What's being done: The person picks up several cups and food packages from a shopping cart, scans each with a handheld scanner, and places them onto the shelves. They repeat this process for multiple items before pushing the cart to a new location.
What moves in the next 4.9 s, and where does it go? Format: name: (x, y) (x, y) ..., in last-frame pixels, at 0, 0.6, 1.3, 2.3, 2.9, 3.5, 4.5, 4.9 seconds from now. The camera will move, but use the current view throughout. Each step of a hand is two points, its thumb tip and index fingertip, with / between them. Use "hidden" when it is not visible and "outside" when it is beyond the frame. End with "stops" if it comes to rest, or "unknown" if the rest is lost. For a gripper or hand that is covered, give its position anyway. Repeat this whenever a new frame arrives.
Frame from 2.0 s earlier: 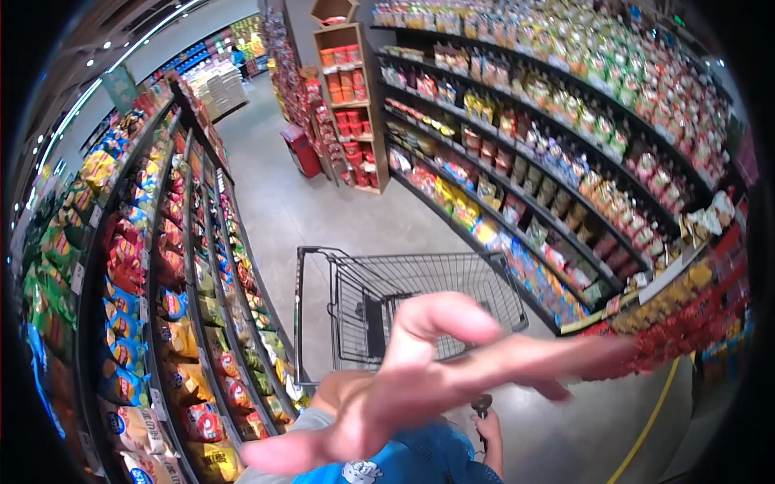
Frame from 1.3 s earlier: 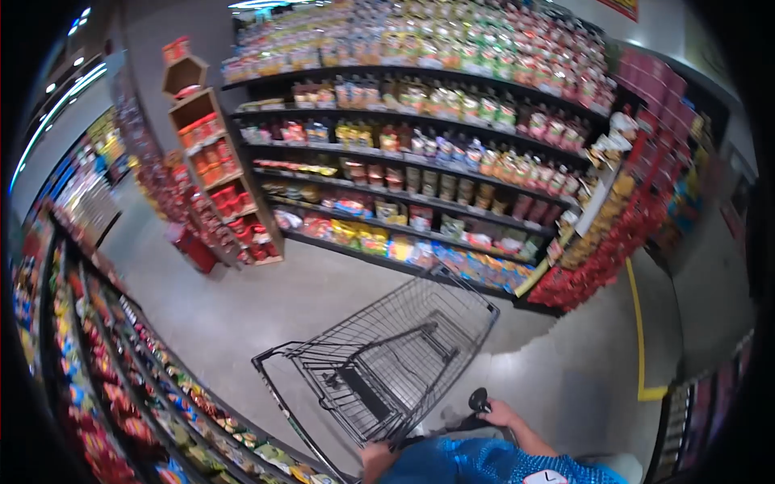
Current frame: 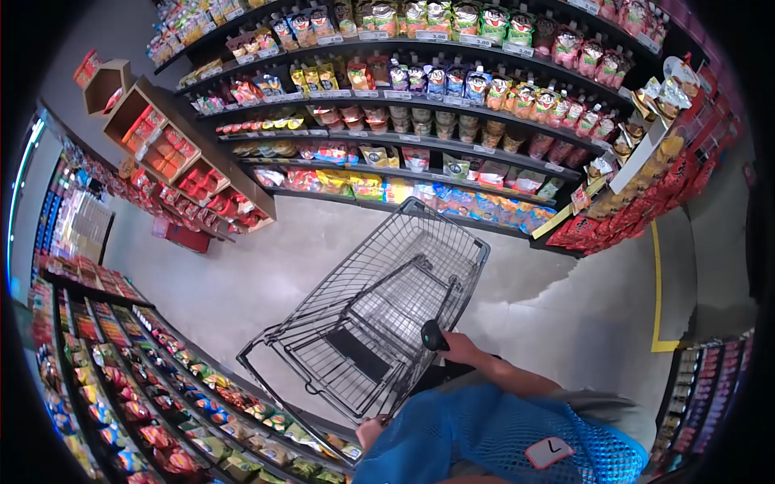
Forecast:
wire shopping cart: (373, 317) (355, 317) (319, 302) (266, 263) (263, 253) (248, 238) stops
black handheld barcode scanner: (434, 336) (413, 327) (403, 309) (389, 257) (409, 227) (383, 217) (336, 202) (347, 206)
red jelly cup with printed lid: (328, 116) (328, 116) (328, 116) (328, 116) (328, 116) (328, 116) (298, 175) (313, 216)
left hand: (390, 420)/(385, 416) (374, 413)/(371, 410) (326, 389)/(324, 387) (289, 287)/(277, 279) (304, 259)/(295, 259) (312, 117)/(316, 127) (283, 176)/(300, 179) (288, 207)/(316, 212)
right hand: (437, 352)/(437, 337) (420, 342)/(421, 328) (412, 323)/(410, 311) (389, 271)/(394, 264) (403, 236)/(411, 238) (373, 227)/(380, 229) (328, 213)/(334, 206) (340, 217)/(346, 207)

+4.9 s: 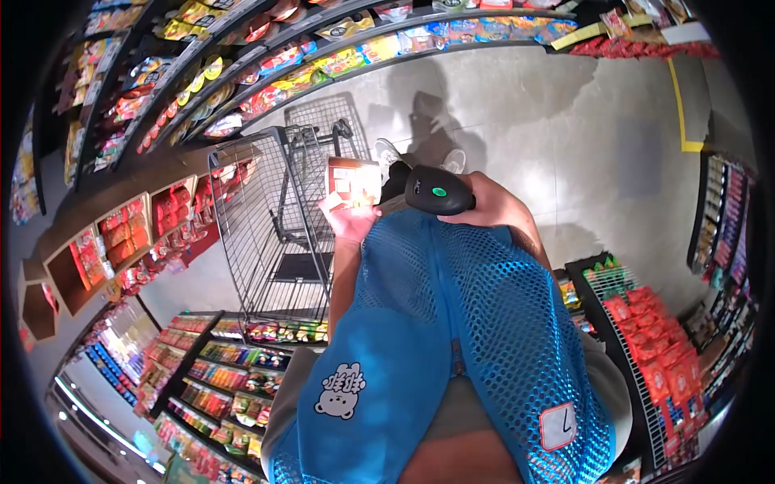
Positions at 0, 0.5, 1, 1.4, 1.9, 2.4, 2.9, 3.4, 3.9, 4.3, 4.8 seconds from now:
black handheld barcode scanner: (438, 191) (477, 200) (418, 193) (347, 175) (382, 167) (410, 142) (509, 146) (462, 77) (322, 124) (289, 157) (280, 176)
red jelly cup with printed lid: (354, 183) (393, 187) (335, 197) (267, 209) (299, 172) (296, 185) stops
red jelly cup with printed lid: hidden hidden hidden hidden hidden hidden (282, 22) (285, 89) (298, 167) (286, 180) (250, 203)
left hand: (317, 197)/(354, 175) (364, 193)/(392, 177) (310, 214)/(328, 191) (271, 214)/(275, 210) (304, 182)/(302, 180) (247, 112)/(248, 106) (275, 3)/(280, 2) (277, 93)/(282, 83) (273, 186)/(288, 162) (265, 198)/(277, 176) (243, 214)/(249, 197)
right hand: (447, 223)/(433, 188) (488, 233)/(475, 203) (428, 226)/(417, 195) (356, 201)/(353, 183) (382, 187)/(389, 167) (413, 159)/(418, 145) (506, 160)/(514, 151) (463, 95)/(464, 89) (339, 143)/(329, 134) (302, 180)/(289, 165) (289, 200)/(283, 185)

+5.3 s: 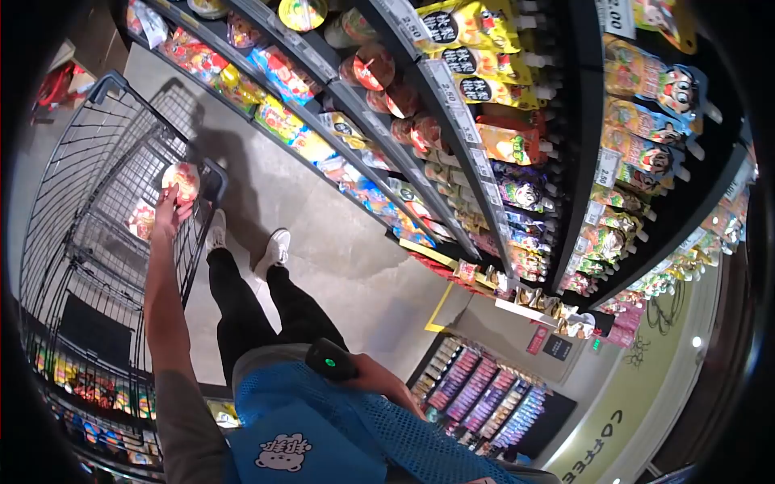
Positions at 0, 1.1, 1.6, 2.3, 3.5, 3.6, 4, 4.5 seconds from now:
black handheld barcode scanner: (331, 359) (411, 334) (451, 303) (326, 362) (332, 304) (348, 303) (403, 318) (411, 321)
red jelly cup with printed lid: hidden hidden (355, 269) (215, 292) (142, 179) stops
red jelly cup with printed lid: hidden hidden hidden hidden (376, 72) (376, 72) (375, 80) (364, 90)
left hand: (175, 184)/(176, 186) (439, 135)/(433, 142) (341, 285)/(351, 268) (177, 307)/(228, 299) (120, 199)/(117, 197) (125, 182)/(127, 174) (378, 76)/(356, 72) (345, 88)/(358, 100)
right hand: (334, 382)/(328, 361) (413, 352)/(408, 334) (451, 324)/(446, 306) (339, 393)/(321, 369) (339, 334)/(330, 300) (355, 335)/(345, 303) (402, 336)/(399, 326) (410, 339)/(405, 325)

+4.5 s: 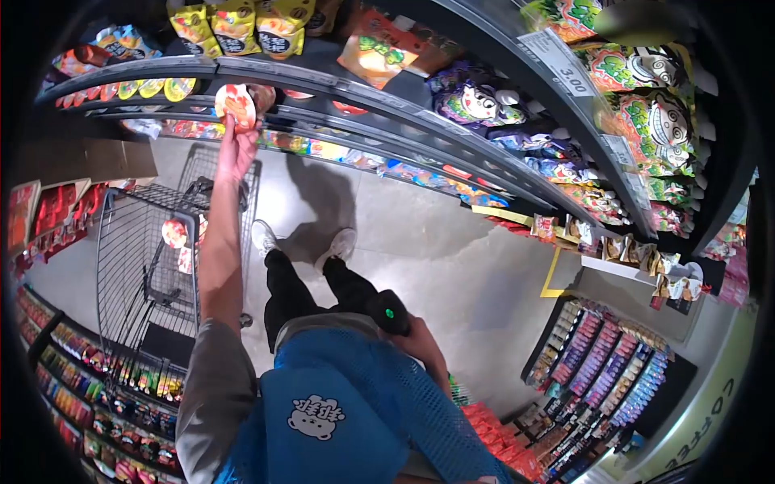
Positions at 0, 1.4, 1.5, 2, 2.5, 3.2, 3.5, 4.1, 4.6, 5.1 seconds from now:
black handheld barcode scanner: (389, 312) (167, 341) (161, 339) (183, 320) (218, 314) (338, 303) (377, 291) (283, 318) (257, 329) (213, 335)
red jelly cup with printed lid: (242, 105) (145, 329) (149, 325) (153, 285) (163, 277) stops
red jelly cup with printed lid: hidden hidden hidden (263, 94) (263, 94) (275, 100) (282, 103) (234, 296) (209, 314) (181, 306)
left hand: (226, 116)/(250, 113) (132, 339)/(141, 305) (135, 338)/(146, 307) (152, 291)/(161, 278) (165, 287)/(172, 289) (289, 84)/(300, 91) (274, 97)/(283, 91) (219, 310)/(235, 286) (202, 333)/(187, 295) (175, 323)/(171, 294)
right hand: (383, 334)/(386, 317) (178, 375)/(167, 344) (177, 375)/(161, 347) (184, 349)/(184, 317) (216, 335)/(220, 310) (337, 329)/(337, 299) (375, 318)/(375, 286) (295, 349)/(279, 322) (272, 364)/(254, 334) (224, 365)/(212, 346)

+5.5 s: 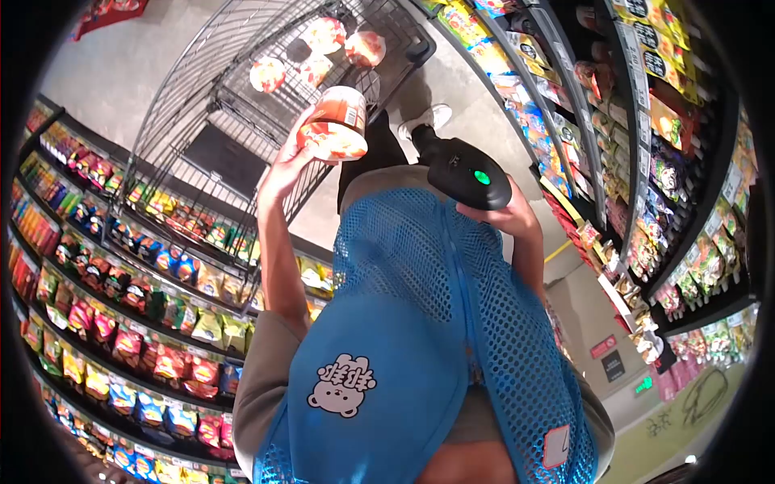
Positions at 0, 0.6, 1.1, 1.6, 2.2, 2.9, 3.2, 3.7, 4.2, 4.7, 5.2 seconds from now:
black handheld barcode scanner: (467, 174) (413, 180) (405, 180) (456, 183) (564, 242) (591, 230) (609, 222) (558, 216) (498, 264) (438, 288) (389, 249)
red jelly cup with printed lid: (335, 126) (303, 144) (286, 108) (287, 116) stops
red jelly cup with printed lid: hidden hidden (593, 79) (593, 79) (595, 82) (598, 87) (555, 124) (490, 142) (284, 142) (242, 145) (253, 110)
left hand: (316, 142)/(314, 111) (289, 162)/(282, 126) (280, 114)/(285, 113) (277, 120)/(269, 114) (606, 96)/(593, 79) (595, 85)/(593, 85) (544, 134)/(545, 110) (472, 155)/(477, 104) (279, 148)/(300, 141) (239, 149)/(258, 146) (249, 118)/(259, 122)
right hand: (457, 211)/(457, 182) (405, 220)/(404, 197) (399, 207)/(403, 176) (449, 211)/(451, 181) (556, 253)/(557, 241) (584, 244)/(581, 239) (598, 243)/(598, 218) (543, 244)/(543, 224) (479, 280)/(481, 278) (424, 298)/(425, 304) (377, 263)/(384, 255)

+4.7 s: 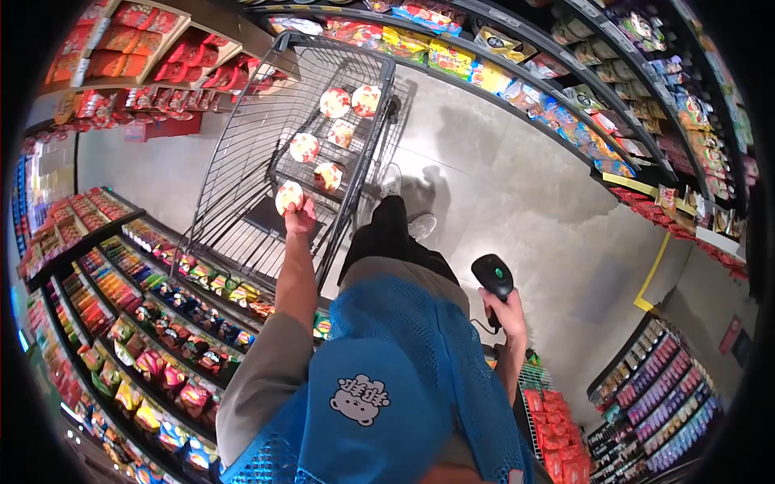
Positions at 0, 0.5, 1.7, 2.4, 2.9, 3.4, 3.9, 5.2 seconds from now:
wire shopping cart: (297, 157) (297, 157) (273, 288) (222, 329) (259, 326) (273, 338) (269, 338) (299, 342)
black handheld barcode scanner: (493, 275) (430, 250) (483, 303) (334, 353) (354, 387) (387, 399) (396, 393) (356, 388)
red jelly cup with printed lid: (291, 200) (301, 181) (312, 199) stops
left hand: (289, 204)/(304, 199) (299, 187)/(309, 189) (269, 326)/(259, 316) (267, 334)/(267, 331) (291, 335)/(290, 333) (301, 339)/(299, 334) (311, 339)/(309, 335) (292, 343)/(295, 327)
right hand: (480, 291)/(485, 300) (417, 264)/(428, 260) (475, 314)/(480, 311) (332, 368)/(339, 359) (349, 401)/(352, 387) (379, 412)/(383, 398) (389, 402)/(391, 397) (354, 403)/(354, 385)

